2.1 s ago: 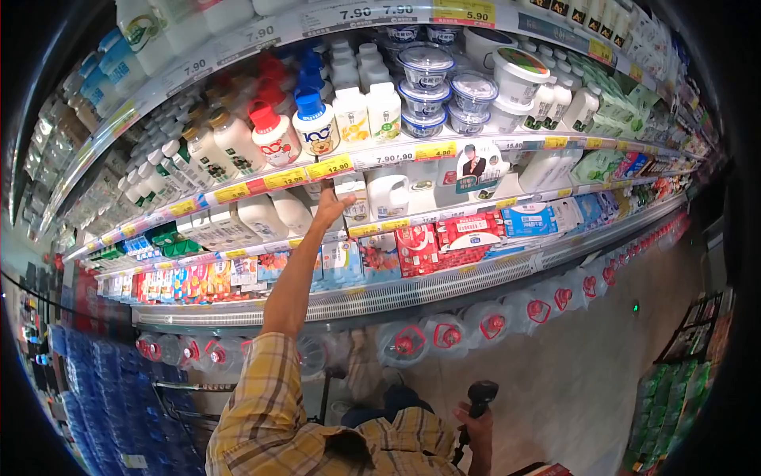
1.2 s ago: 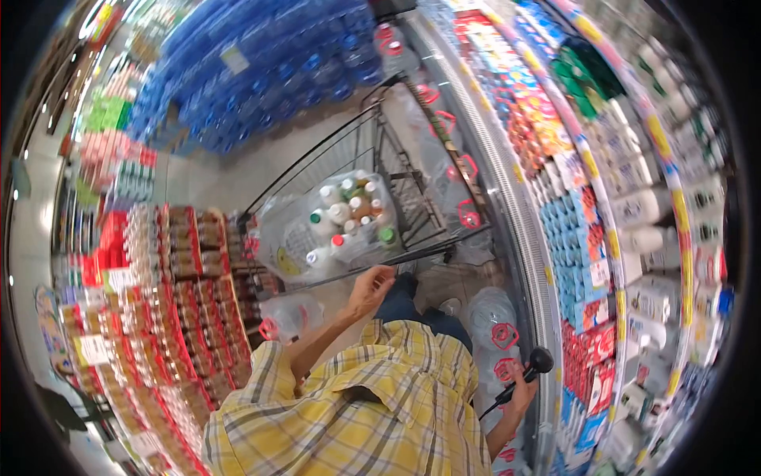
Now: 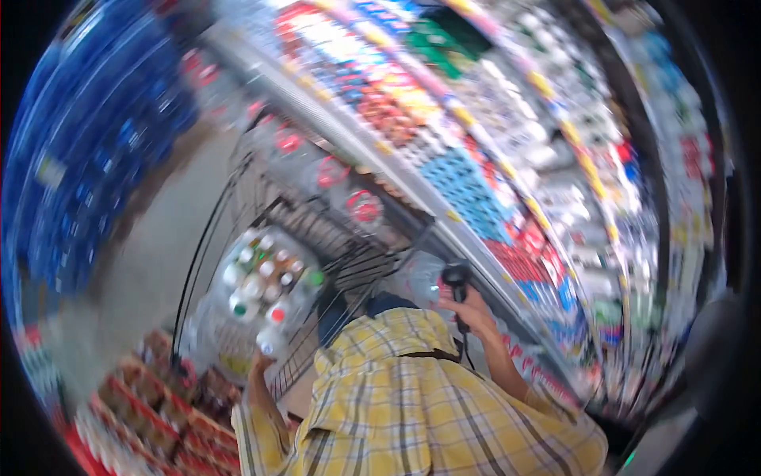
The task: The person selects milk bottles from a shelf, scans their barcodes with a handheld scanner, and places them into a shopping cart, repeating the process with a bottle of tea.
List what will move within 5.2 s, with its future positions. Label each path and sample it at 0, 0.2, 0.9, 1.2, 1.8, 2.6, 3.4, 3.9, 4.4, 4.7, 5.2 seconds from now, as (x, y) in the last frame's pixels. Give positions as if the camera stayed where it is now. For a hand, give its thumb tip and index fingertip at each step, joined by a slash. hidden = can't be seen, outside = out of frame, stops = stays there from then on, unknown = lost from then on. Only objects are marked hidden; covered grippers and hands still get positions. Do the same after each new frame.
black handheld barcode scanner: (457, 283) (457, 284) (493, 284) (508, 287) (519, 297) (528, 340) (534, 336) (578, 299) (582, 323) (566, 335) (576, 331)
large milk jug with white cap: (270, 343) (275, 343) (260, 374) (244, 383) (549, 319) (584, 310) (574, 299) (597, 313) (579, 311) (565, 303) (545, 287)
left hand: (302, 328)/(292, 310) (306, 315)/(298, 296) (240, 343)/(224, 330) (230, 387)/(211, 378) (506, 323)/(504, 310) (550, 310)/(562, 268) (545, 284)/(548, 261) (573, 312)/(559, 286) (556, 284)/(548, 279) (543, 279)/(538, 265) (516, 265)/(523, 237)
right hand: (444, 303)/(450, 287) (442, 304)/(452, 288) (482, 305)/(482, 291) (502, 307)/(496, 293) (524, 307)/(509, 301) (551, 304)/(535, 296) (554, 307)/(538, 296) (565, 324)/(565, 296) (559, 345)/(577, 317) (549, 345)/(574, 317) (566, 364)/(564, 342)

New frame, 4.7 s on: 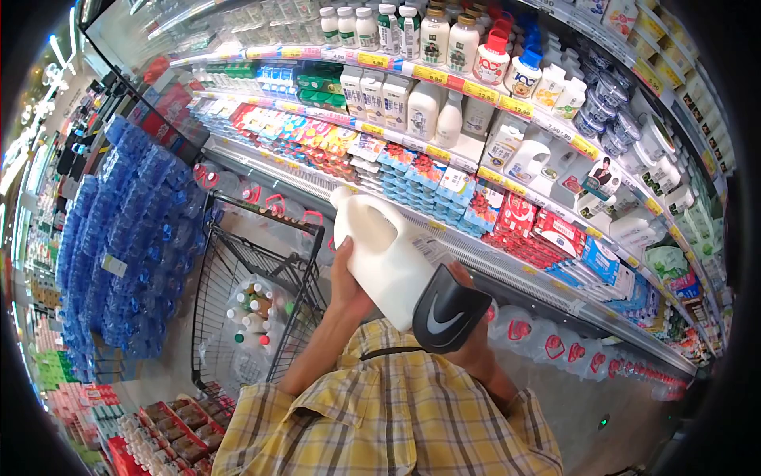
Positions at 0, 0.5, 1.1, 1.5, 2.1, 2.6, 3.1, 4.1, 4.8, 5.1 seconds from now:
black handheld barcode scanner: (449, 311) (458, 299) (426, 318) (454, 271) (482, 272) (449, 337) (443, 324) (510, 337) (502, 345) (501, 344)
large milk jug with white cap: (383, 258) (353, 246) (333, 246) (351, 250) (413, 257) (419, 261) (421, 256) (477, 146) (483, 134) (480, 133)
left hand: (349, 239)/(376, 229) (304, 234)/(340, 207) (287, 243)/(321, 204) (309, 248)/(329, 220) (400, 247)/(381, 227) (411, 234)/(392, 197) (439, 235)/(424, 206) (491, 149)/(487, 124) (498, 135)/(490, 116) (494, 136)/(483, 118)
right hand: (419, 327)/(448, 279) (441, 356)/(439, 320) (432, 366)/(417, 345) (428, 318)/(439, 282) (454, 301)/(461, 276) (477, 284)/(450, 274) (470, 272)/(444, 262) (509, 336)/(503, 334) (500, 345)/(495, 342) (499, 345)/(494, 341)

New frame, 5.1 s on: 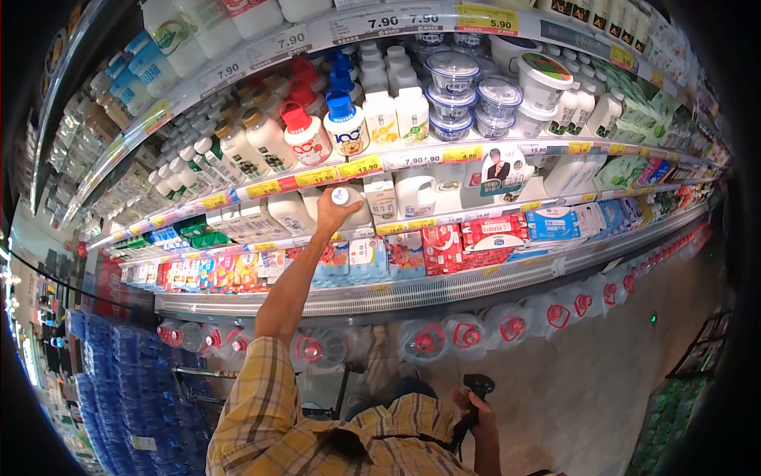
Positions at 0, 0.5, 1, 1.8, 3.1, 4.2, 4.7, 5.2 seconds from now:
black handheld barcode scanner: (477, 392) (476, 386) (479, 386) (456, 368) (452, 458) (529, 418) (522, 411) (470, 438)
black wire shopping cart: (220, 393) (220, 393) (220, 393) (220, 393) outside outside outside outside
left hand: (362, 203)/(343, 189) (357, 191)/(340, 184) (358, 186)/(353, 174) (307, 421)/(299, 415) (314, 474)/(315, 475) outside outside outside
right hand: (474, 394)/(469, 392) (473, 391)/(467, 387) (475, 390)/(469, 388) (452, 372)/(448, 374) (450, 461)/(450, 458) (526, 421)/(522, 421) (520, 416)/(516, 415) (468, 446)/(467, 441)

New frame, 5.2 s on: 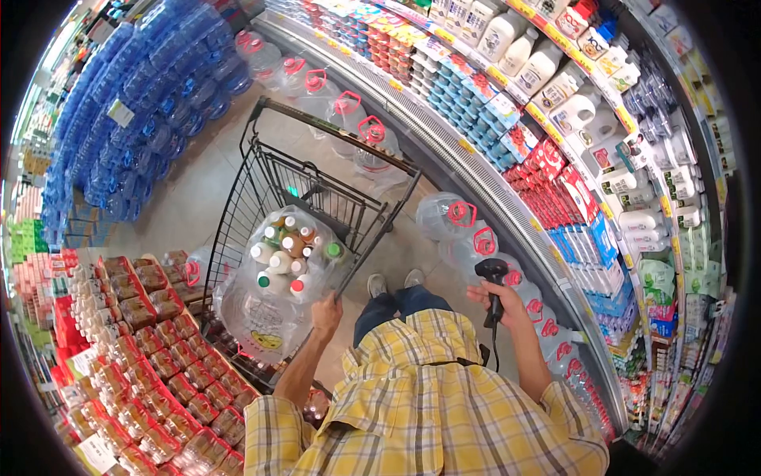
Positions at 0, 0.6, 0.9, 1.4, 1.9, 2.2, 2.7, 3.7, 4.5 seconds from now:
black handheld barcode scanner: (492, 278) (481, 275) (513, 289) (546, 309) (558, 313) (561, 308) (551, 309) (556, 300) (556, 299)
milk jug with green cap: (271, 282) (271, 282) (271, 282) (271, 282) (271, 282) (271, 282) (271, 282) (344, 253) (342, 260)
black wire shopping cart: (300, 238) (318, 259) (344, 264) (394, 263) (413, 257) (424, 251) (404, 246) (409, 227) (409, 227)
left hand: (340, 298)/(338, 292) (355, 327)/(356, 315) (375, 333)/(373, 323) (403, 325)/(399, 322) (418, 312)/(410, 310) (426, 306)/(417, 304) (428, 308)/(419, 302) (341, 265)/(324, 259) (336, 267)/(314, 265)
right hand: (487, 282)/(482, 283) (475, 278)/(469, 278) (508, 292)/(500, 291) (543, 312)/(536, 311) (555, 315)/(547, 313) (557, 311)/(550, 312) (549, 309)/(542, 310) (554, 302)/(548, 304) (552, 300)/(545, 300)

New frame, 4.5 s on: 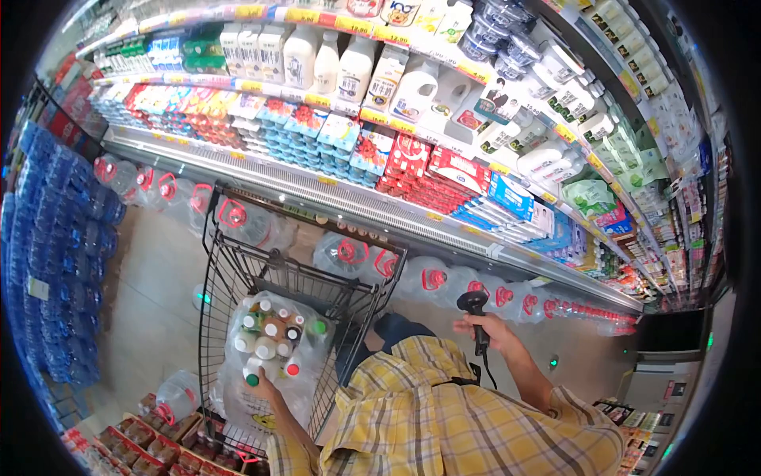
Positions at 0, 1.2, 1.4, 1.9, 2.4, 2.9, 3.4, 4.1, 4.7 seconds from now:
black handheld barcode scanner: (474, 309) (514, 261) (524, 257) (539, 244) (554, 260) (548, 273) (533, 324) (529, 275) (511, 266)
milk jug with green cap: (254, 371) (425, 269) (442, 265) (448, 257) (440, 261) (415, 263) (393, 271) (398, 278) (434, 258)
left hand: (262, 369)/(245, 374) (471, 269)/(438, 222) (493, 259)/(466, 212) (483, 251)/(461, 228) (468, 244)/(463, 237) (463, 235)/(488, 226) (458, 233)/(471, 232) (448, 241)/(448, 244) (489, 244)/(463, 230)
right hand: (468, 316)/(464, 314) (517, 272)/(502, 268) (527, 272)/(512, 265) (532, 272)/(520, 254) (529, 298)/(539, 264) (549, 315)/(537, 278) (557, 348)/(536, 333) (536, 322)/(517, 302) (502, 297)/(497, 276)

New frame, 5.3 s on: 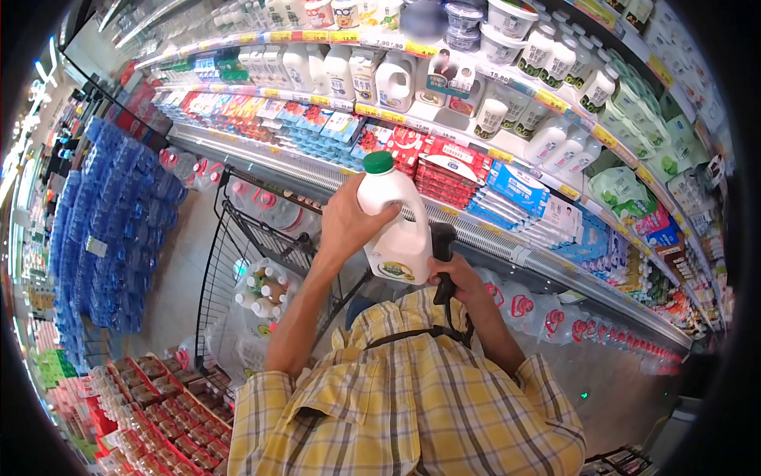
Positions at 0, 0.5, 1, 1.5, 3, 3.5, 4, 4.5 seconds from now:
black handheld barcode scanner: (444, 246) (481, 268) (512, 323) (502, 332) (500, 337) (500, 341) (491, 301) (420, 251)
milk jug with green cap: (395, 223) (389, 176) (411, 126) (429, 111) (419, 96) stops
left hand: (395, 208)/(375, 181) (389, 166)/(372, 143) (414, 110)/(401, 103) (432, 86)/(417, 81) (420, 80)/(419, 82) (420, 79)/(420, 79) (355, 205)/(351, 193) (284, 350)/(277, 346)
right hand: (429, 263)/(427, 262) (469, 279)/(470, 273) (505, 326)/(502, 328) (497, 330)/(492, 331) (493, 337)/(486, 343) (494, 340)/(488, 344) (483, 306)/(479, 308) (417, 257)/(420, 261)

